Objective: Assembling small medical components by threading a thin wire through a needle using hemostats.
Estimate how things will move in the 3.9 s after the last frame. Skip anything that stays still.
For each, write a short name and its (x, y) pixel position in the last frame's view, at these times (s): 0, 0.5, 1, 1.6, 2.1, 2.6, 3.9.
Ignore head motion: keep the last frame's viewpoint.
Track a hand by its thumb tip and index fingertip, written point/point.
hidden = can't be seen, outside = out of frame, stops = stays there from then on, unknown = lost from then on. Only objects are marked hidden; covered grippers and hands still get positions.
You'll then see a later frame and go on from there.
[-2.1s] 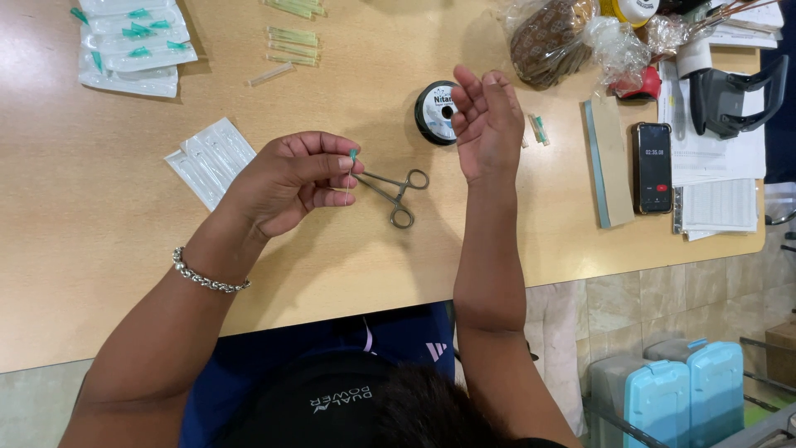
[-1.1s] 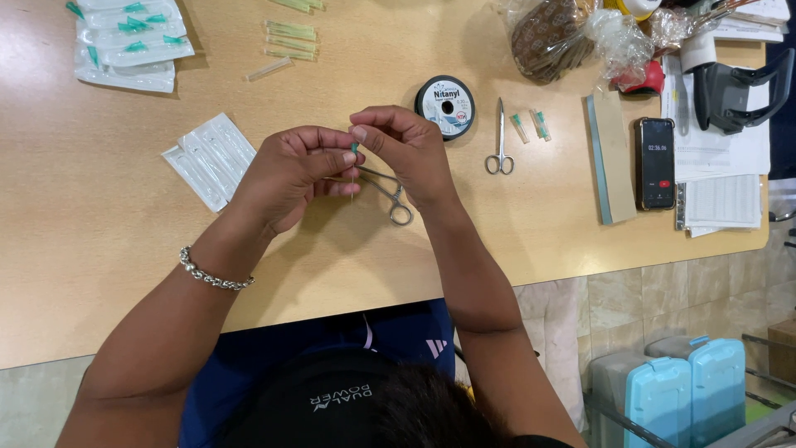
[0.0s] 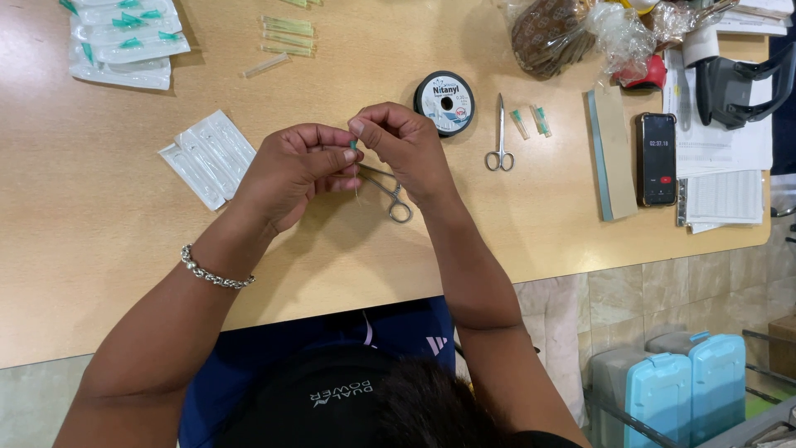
steel hemostat clamp: (369, 175) (369, 175) (369, 175) (367, 180) (315, 174) (294, 159) (307, 152)
hypodermic needle with detachable green hub: (354, 156) (356, 157) (190, 48) (241, 71) (271, 77) (273, 77) (293, 85)
left hand: (357, 154)/(353, 144) (358, 156)/(354, 144) (196, 55)/(176, 43) (233, 69)/(213, 63) (262, 79)/(246, 73) (264, 79)/(251, 77) (284, 92)/(272, 89)
right hand: (352, 123)/(354, 124) (367, 109)/(366, 110) (400, 193)/(402, 173) (432, 214)/(424, 194) (303, 261)/(310, 234) (299, 255)/(293, 230) (300, 234)/(315, 227)

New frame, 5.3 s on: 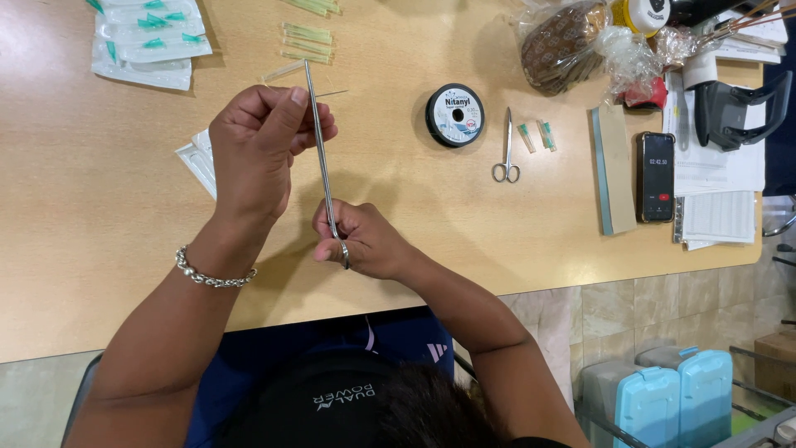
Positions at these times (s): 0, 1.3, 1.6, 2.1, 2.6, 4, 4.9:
steel hemostat clamp: (323, 159) (355, 202) (347, 199) (356, 201) stops
hypodermic needle with detachable green hub: (318, 96) (276, 54) (285, 69) (358, 122) (506, 87) hidden (348, 116)
left hand: (301, 89)/(303, 111) (259, 65)/(273, 62) (272, 72)/(289, 66) (335, 117)/(348, 128) (299, 90)/(313, 99) (363, 145)/(352, 143) (346, 121)/(343, 121)
right hand: (312, 253)/(326, 240) (402, 249)/(406, 202) (403, 230)/(390, 188) (348, 134)/(353, 113) (496, 86)/(483, 88) (368, 138)/(376, 150) (358, 143)/(361, 132)

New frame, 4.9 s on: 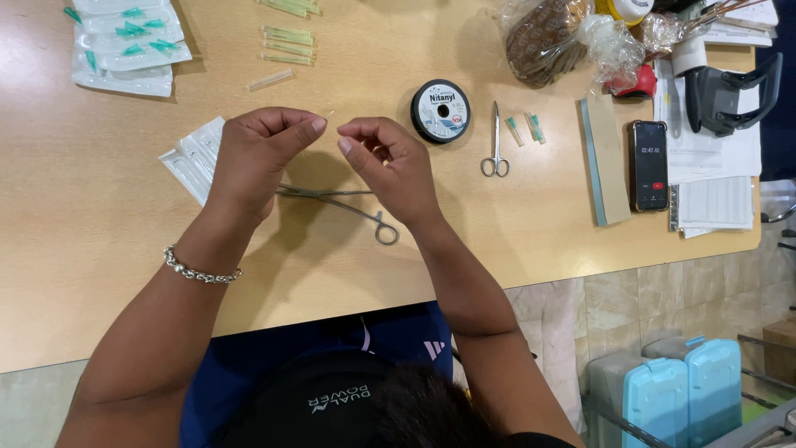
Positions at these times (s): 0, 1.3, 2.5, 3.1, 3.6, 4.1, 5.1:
hypodermic needle with detachable green hub: (327, 116) (340, 143) (346, 155) stops
left hand: (325, 121)/(323, 122) (340, 159)/(334, 137) (342, 165)/(336, 140) (345, 174)/(337, 141) (344, 176)/(336, 139) (344, 169)/(336, 139) (343, 169)/(335, 141)
right hand: (338, 143)/(342, 131) (360, 129)/(346, 130) (350, 140)/(354, 145) (347, 144)/(353, 147) (343, 147)/(349, 152) (344, 147)/(348, 152) (348, 140)/(352, 143)

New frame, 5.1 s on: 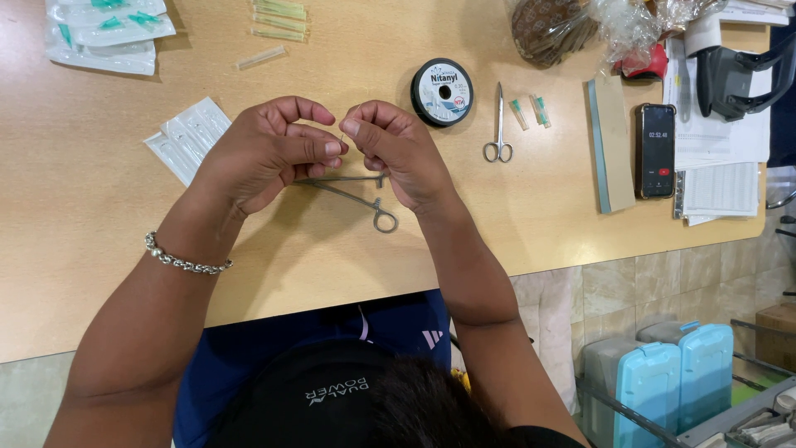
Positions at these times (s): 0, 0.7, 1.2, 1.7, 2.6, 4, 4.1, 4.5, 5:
steel hemostat clamp: (337, 187) (337, 187) (337, 187) (329, 193) (334, 157) (339, 160) (338, 160) (337, 159) (346, 155)
hypodermic needle with detachable green hub: (342, 139) (339, 161) (323, 128) (296, 101) (315, 109) (324, 126) stops
left hand: (339, 153)/(330, 123) (340, 157)/(331, 124) (320, 138)/(309, 106) (299, 114)/(275, 82) (310, 121)/(290, 86) (321, 138)/(303, 103) (320, 138)/(302, 102) (318, 137)/(299, 101) (319, 138)/(314, 126)
right hand: (343, 122)/(348, 125) (342, 139)/(348, 139) (358, 149)/(368, 122) (390, 220)/(377, 178) (386, 236)/(330, 236) (405, 228)/(351, 240) (399, 232)/(353, 241) (382, 236)/(360, 246) (378, 224)/(366, 242)

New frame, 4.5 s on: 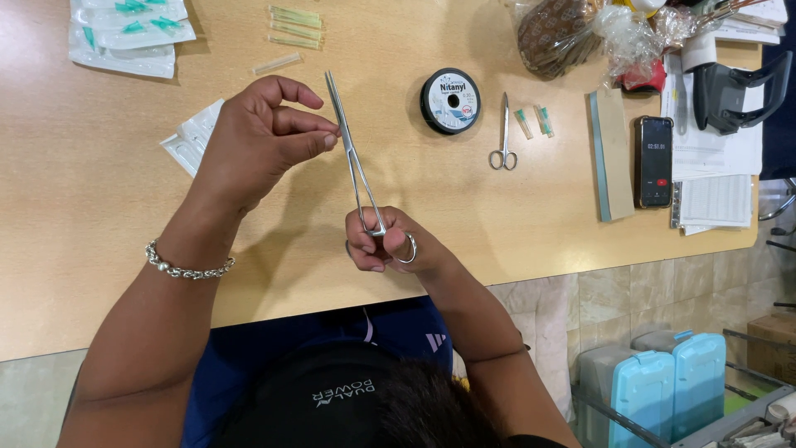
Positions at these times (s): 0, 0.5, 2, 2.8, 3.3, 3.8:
steel hemostat clamp: (353, 163) (360, 159) (341, 191) (414, 194) (362, 138) (358, 143)
hypodermic needle with detachable green hub: (337, 129) (341, 127) (287, 75) (279, 66) (346, 112) (340, 111)
left hand: (335, 141)/(317, 106) (335, 142)/(330, 131) (289, 89)/(292, 84) (283, 72)/(278, 66) (348, 120)/(342, 116) (339, 123)/(337, 119)
right hand: (397, 238)/(372, 248) (391, 227)/(375, 245) (411, 258)/(348, 275) (512, 261)/(437, 278) (458, 189)/(362, 231) (437, 193)/(377, 232)

